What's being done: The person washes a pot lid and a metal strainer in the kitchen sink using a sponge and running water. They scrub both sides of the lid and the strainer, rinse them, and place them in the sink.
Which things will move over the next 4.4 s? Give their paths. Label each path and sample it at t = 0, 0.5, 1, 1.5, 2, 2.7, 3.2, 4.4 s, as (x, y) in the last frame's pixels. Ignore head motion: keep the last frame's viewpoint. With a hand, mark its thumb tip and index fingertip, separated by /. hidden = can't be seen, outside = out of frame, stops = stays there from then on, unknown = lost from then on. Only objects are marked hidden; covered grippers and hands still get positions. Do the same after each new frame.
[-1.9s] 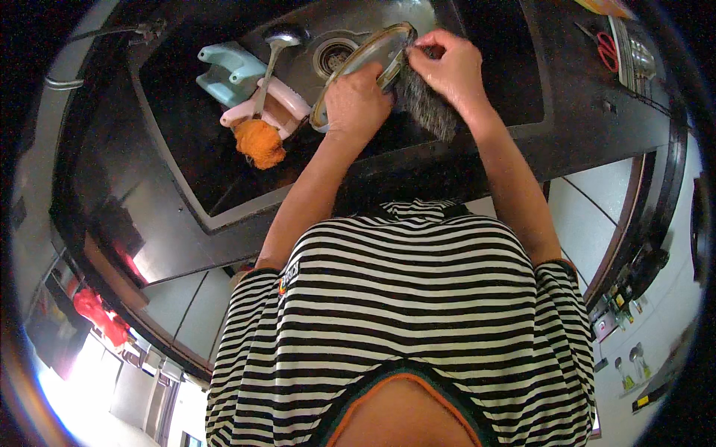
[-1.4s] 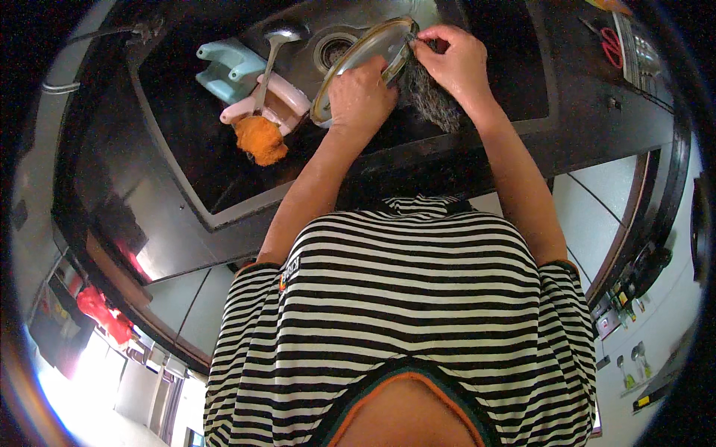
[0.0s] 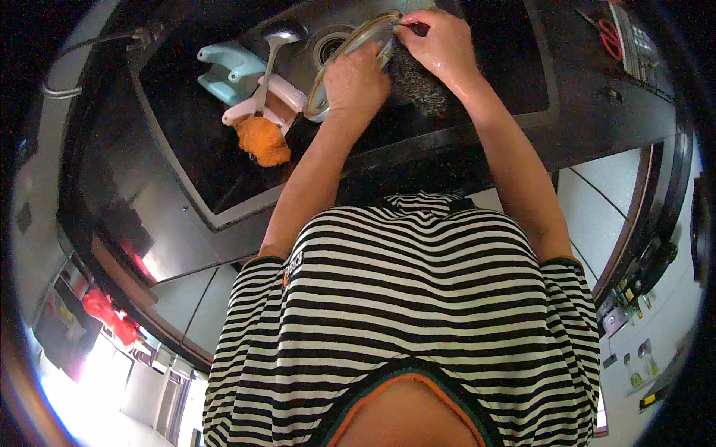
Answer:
glass pot lid with metal handle: (356, 54) (355, 53) (356, 52) (353, 52) (354, 51) (355, 41) (340, 32) (359, 26)
steel wool scrubber: (418, 83) (412, 94) (415, 89) (414, 82) (419, 81) (412, 92) (397, 76) (409, 87)
left hand: (375, 69)/(375, 60) (371, 69)/(368, 59) (371, 66)/(371, 53) (369, 65)/(369, 57) (372, 68)/(371, 61) (371, 58)/(369, 38) (366, 56)/(348, 52) (374, 44)/(372, 30)
right hand: (398, 28)/(403, 19) (395, 35)/(400, 27) (397, 34)/(401, 24) (394, 29)/(399, 21) (395, 31)/(400, 22) (385, 36)/(389, 25) (372, 21)/(378, 13) (390, 14)/(393, 6)

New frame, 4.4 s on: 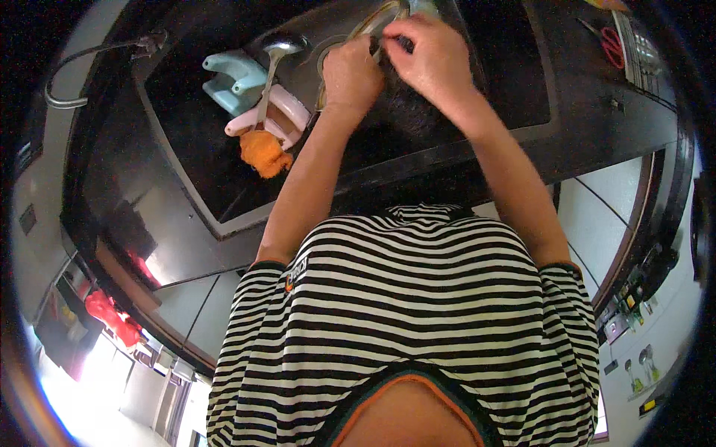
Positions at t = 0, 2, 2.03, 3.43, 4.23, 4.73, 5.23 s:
glass pot lid with metal handle: (360, 40) (354, 37) (348, 38) (379, 31) (374, 34) (374, 33) (379, 7)
steel wool scrubber: (409, 103) (430, 75) (422, 78) (435, 51) (420, 69) (413, 73) (426, 13)
left hand: (375, 59)/(374, 44) (375, 69)/(375, 43) (372, 69)/(370, 43) (391, 57)/(375, 50) (389, 61)/(374, 48) (386, 56)/(370, 47) (389, 25)/(372, 21)
right hand: (391, 29)/(394, 22) (402, 27)/(406, 19) (401, 29)/(405, 22) outside (405, 4)/(412, 2) (400, 3)/(408, 0) outside

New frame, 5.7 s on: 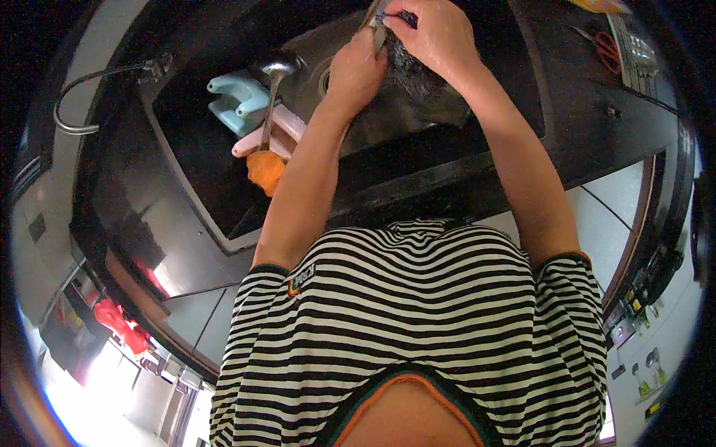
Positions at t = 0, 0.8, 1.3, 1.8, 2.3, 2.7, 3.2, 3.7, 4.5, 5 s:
glass pot lid with metal handle: (370, 36) (371, 27) (378, 21) (374, 26) (387, 23) (384, 21) (374, 22) (354, 36) (357, 31) (362, 29)
steel wool scrubber: (414, 69) (416, 54) (421, 39) (417, 66) (434, 51) (438, 51) (422, 84) (413, 60) (419, 57) (418, 47)
left hand: (386, 45)/(373, 39) (386, 39)/(368, 35) (388, 38)/(371, 31) (386, 37)/(374, 28) (396, 37)/(386, 25) (388, 32)/(382, 3) (388, 23)/outside (376, 16)/(369, 15) outside outside
right hand: (394, 11)/(405, 4) outside outside (398, 3)/outside outside outside (402, 13)/(401, 3) outside outside outside

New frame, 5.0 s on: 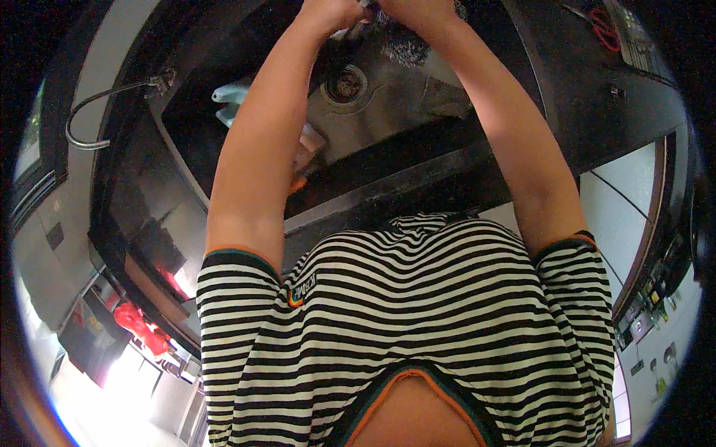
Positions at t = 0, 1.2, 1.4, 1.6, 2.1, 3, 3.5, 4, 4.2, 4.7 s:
glass pot lid with metal handle: (351, 31) (350, 35) (347, 32) (357, 31) (347, 36) (353, 37) (352, 42) (352, 46) (350, 41) (363, 42)
steel wool scrubber: (405, 44) (399, 60) (400, 53) (407, 46) (395, 62) (401, 67) (401, 52) (406, 42) (397, 67) (410, 70)
left hand: outside (362, 2)/(355, 4) (353, 9)/(346, 6) (371, 10)/(362, 14) (366, 16)/(352, 25) (359, 42)/(352, 20) (357, 56)/(352, 35) (366, 68)/(351, 50) (374, 54)/(351, 37) (381, 44)/(363, 35)
right hand: outside outside outside outside (372, 1)/outside (381, 5)/outside (377, 0)/outside outside (375, 17)/(377, 7) (383, 12)/(387, 6)

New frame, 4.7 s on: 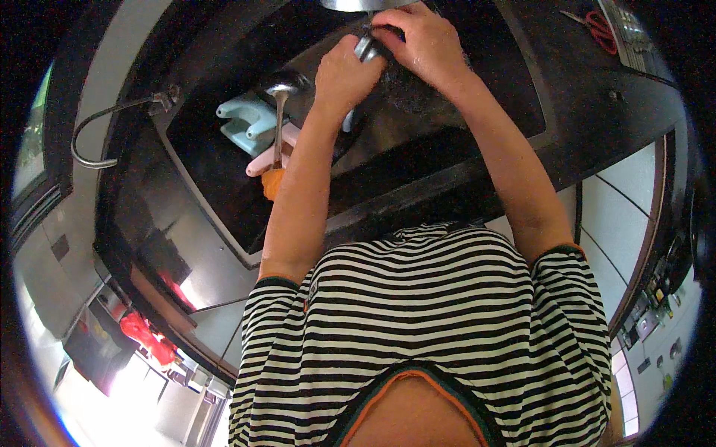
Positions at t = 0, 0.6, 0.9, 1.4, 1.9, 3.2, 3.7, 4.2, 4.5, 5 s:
glass pot lid with metal handle: (362, 58) (360, 47) (367, 45) (371, 39) (366, 41) (371, 41) (375, 38) (368, 36) (370, 35) (364, 37)
steel wool scrubber: (409, 87) (410, 79) (414, 73) (411, 57) (408, 64) (413, 79) (414, 65) (409, 56) (410, 52) (406, 70)
left hand: (380, 60)/(362, 50) (375, 45)/(356, 33) (381, 49)/(366, 38) (376, 47)/(367, 35) (372, 48)/(364, 38) (365, 39)/(363, 40) (367, 40)/(368, 36) (360, 32)/(364, 31) (365, 33)/(367, 35) (359, 40)/(361, 39)
right hand: (381, 29)/(384, 22) (379, 13)/(386, 3) (384, 7)/outside (391, 3)/outside (382, 6)/outside (381, 17)/(398, 7) (390, 13)/(409, 12) (383, 12)/(397, 9) (386, 9)/(396, 9) (374, 3)/outside

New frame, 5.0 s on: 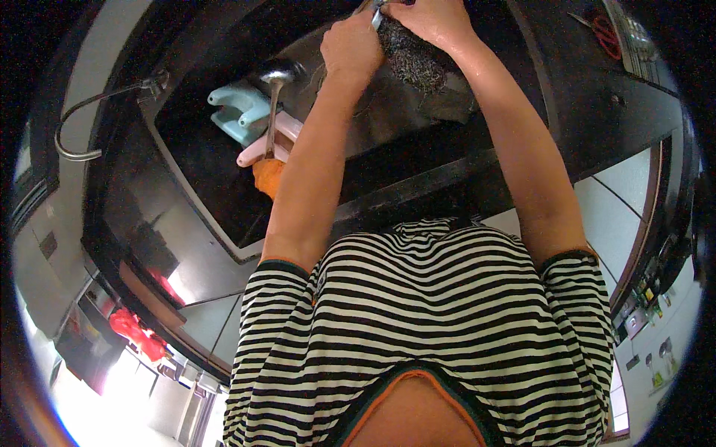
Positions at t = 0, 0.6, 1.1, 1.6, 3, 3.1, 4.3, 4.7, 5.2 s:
steel wool scrubber: (414, 59) (421, 51) (421, 73) (417, 60) (406, 49) (409, 49) (408, 68) (411, 51) (407, 66)
left hand: (365, 25)/(368, 24) (376, 35)/(374, 27) (370, 30)/(358, 27) (368, 25)/(359, 27) (354, 26)/(350, 28) (357, 24)/(354, 26) (364, 28)/(361, 27) (365, 24)/(363, 19) (367, 37)/(361, 30)
right hand: outside outside outside outside outside outside (389, 8)/(402, 6) outside (382, 7)/(395, 7)

